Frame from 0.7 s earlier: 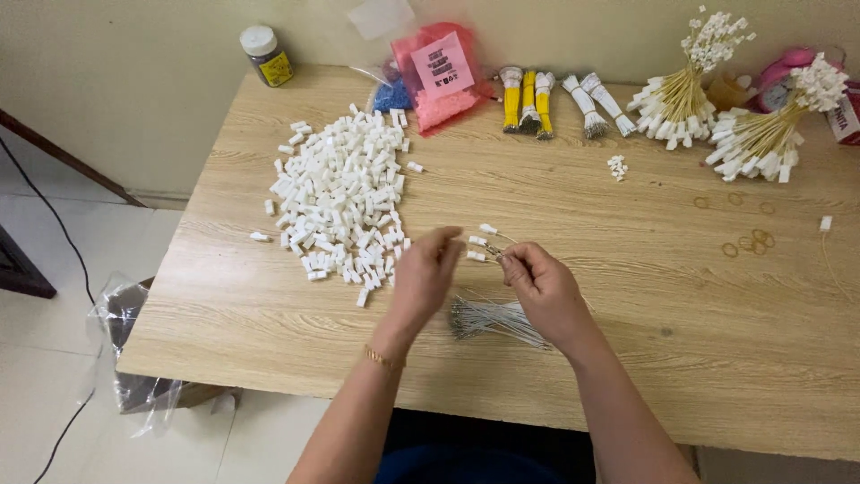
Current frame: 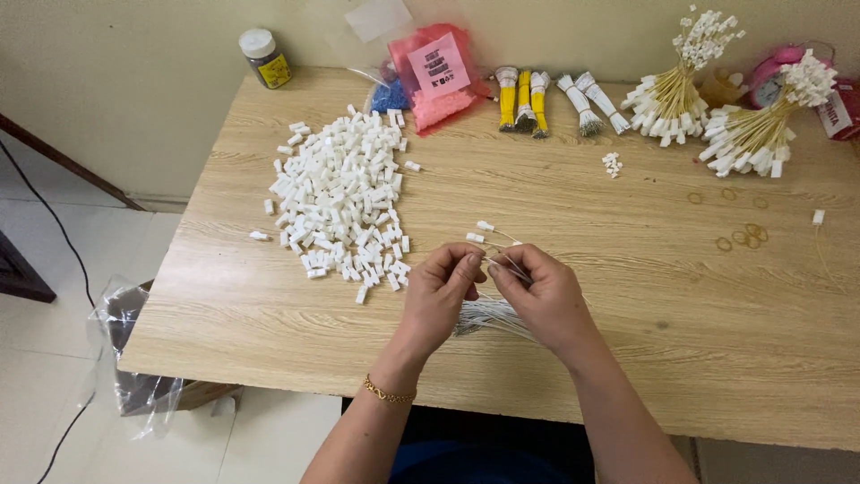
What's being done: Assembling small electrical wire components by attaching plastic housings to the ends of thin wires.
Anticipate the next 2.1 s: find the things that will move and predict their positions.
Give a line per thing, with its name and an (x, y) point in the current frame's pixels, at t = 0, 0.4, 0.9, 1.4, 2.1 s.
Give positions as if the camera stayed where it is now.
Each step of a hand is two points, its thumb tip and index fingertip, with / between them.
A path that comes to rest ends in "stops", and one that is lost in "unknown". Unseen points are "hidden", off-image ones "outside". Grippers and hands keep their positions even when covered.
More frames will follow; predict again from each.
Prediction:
left hand: (476, 256)/(483, 253) (480, 261)/(485, 258) (474, 265)/(470, 242) (482, 270)/(480, 251) (477, 274)/(477, 258)

